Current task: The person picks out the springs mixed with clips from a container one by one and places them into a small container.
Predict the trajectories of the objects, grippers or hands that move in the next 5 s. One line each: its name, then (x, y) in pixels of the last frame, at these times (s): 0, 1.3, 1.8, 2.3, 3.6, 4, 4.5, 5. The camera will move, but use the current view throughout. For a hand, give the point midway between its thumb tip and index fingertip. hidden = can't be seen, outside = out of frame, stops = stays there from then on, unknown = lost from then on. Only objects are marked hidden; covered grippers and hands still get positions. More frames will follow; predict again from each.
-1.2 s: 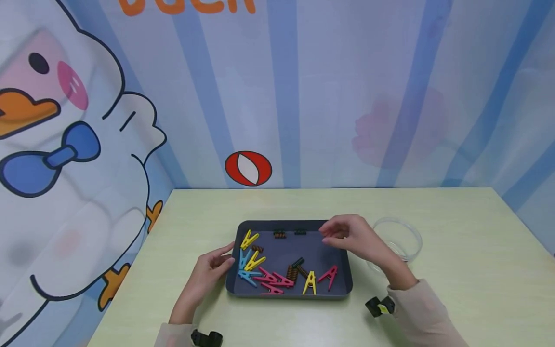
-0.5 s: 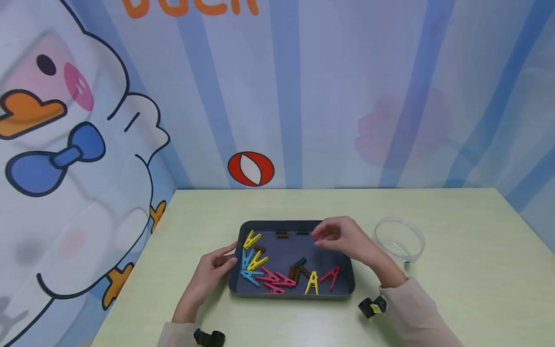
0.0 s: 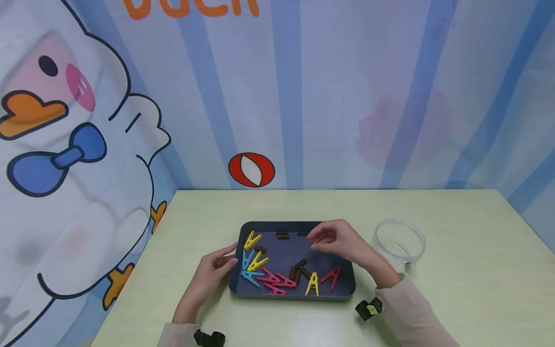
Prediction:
right hand: (306, 239) (298, 245) (299, 248) (299, 250) (299, 254) (299, 252) (298, 247) (298, 246)

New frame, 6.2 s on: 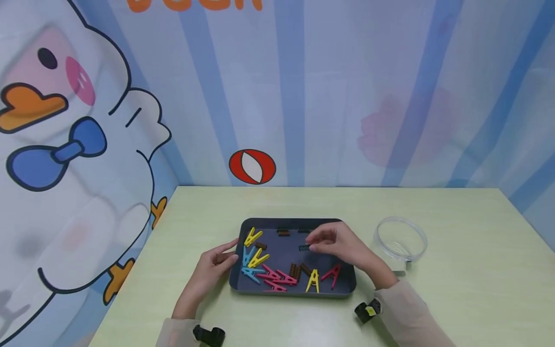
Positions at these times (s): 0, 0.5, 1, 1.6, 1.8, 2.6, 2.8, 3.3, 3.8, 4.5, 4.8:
dark green spring: (304, 248) (310, 243) (314, 240) (314, 239) (315, 240) (338, 229) (350, 227) (372, 225) (383, 224) (390, 228) (391, 229)
right hand: (306, 239) (311, 236) (315, 233) (315, 233) (316, 233) (337, 225) (348, 223) (370, 220) (380, 220) (386, 223) (386, 224)

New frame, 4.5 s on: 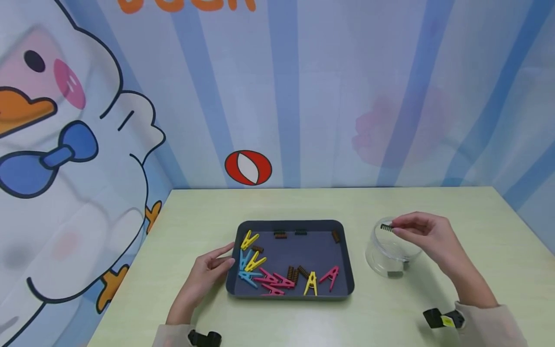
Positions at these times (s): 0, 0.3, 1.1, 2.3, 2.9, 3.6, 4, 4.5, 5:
dark green spring: (387, 227) (388, 229) (401, 263) stops
right hand: (383, 222) (383, 223) (384, 223) (359, 224) (334, 231) (311, 244) (305, 247) (300, 250) (298, 251)

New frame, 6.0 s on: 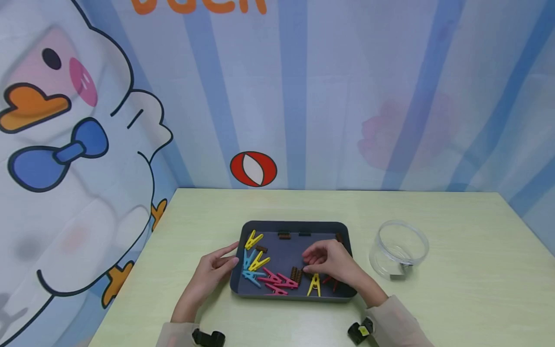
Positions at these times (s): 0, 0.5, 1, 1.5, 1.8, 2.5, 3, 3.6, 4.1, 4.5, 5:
brown spring: (308, 275) (306, 271) (307, 270) (307, 268) (307, 265) (306, 262) (306, 260) (308, 256) (313, 253) (315, 250) (324, 244)
right hand: (301, 257) (301, 261) (302, 263) (302, 260) (303, 257) (304, 255) (304, 253) (306, 250) (311, 247) (313, 244) (321, 240)

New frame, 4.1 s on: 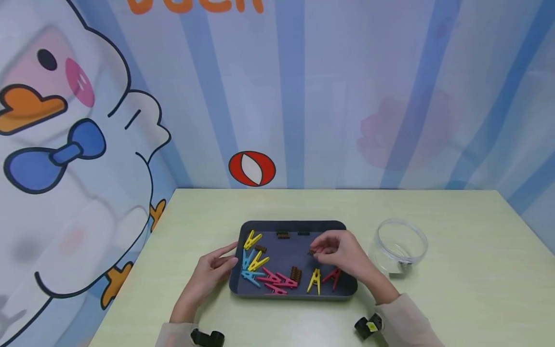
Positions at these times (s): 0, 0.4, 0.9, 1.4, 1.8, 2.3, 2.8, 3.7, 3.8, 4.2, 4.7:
brown spring: (312, 253) (314, 249) (323, 243) (337, 237) (350, 234) (372, 231) (385, 231) (377, 266) stops
right hand: (310, 247) (313, 244) (321, 239) (332, 233) (344, 231) (363, 227) (376, 228) (373, 224) (370, 224) (356, 227) (338, 232)

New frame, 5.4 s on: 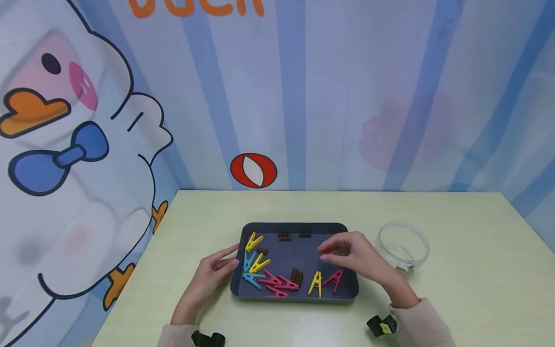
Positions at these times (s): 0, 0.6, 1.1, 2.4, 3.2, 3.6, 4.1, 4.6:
right hand: (316, 249) (302, 254) (299, 259) (296, 267) stops

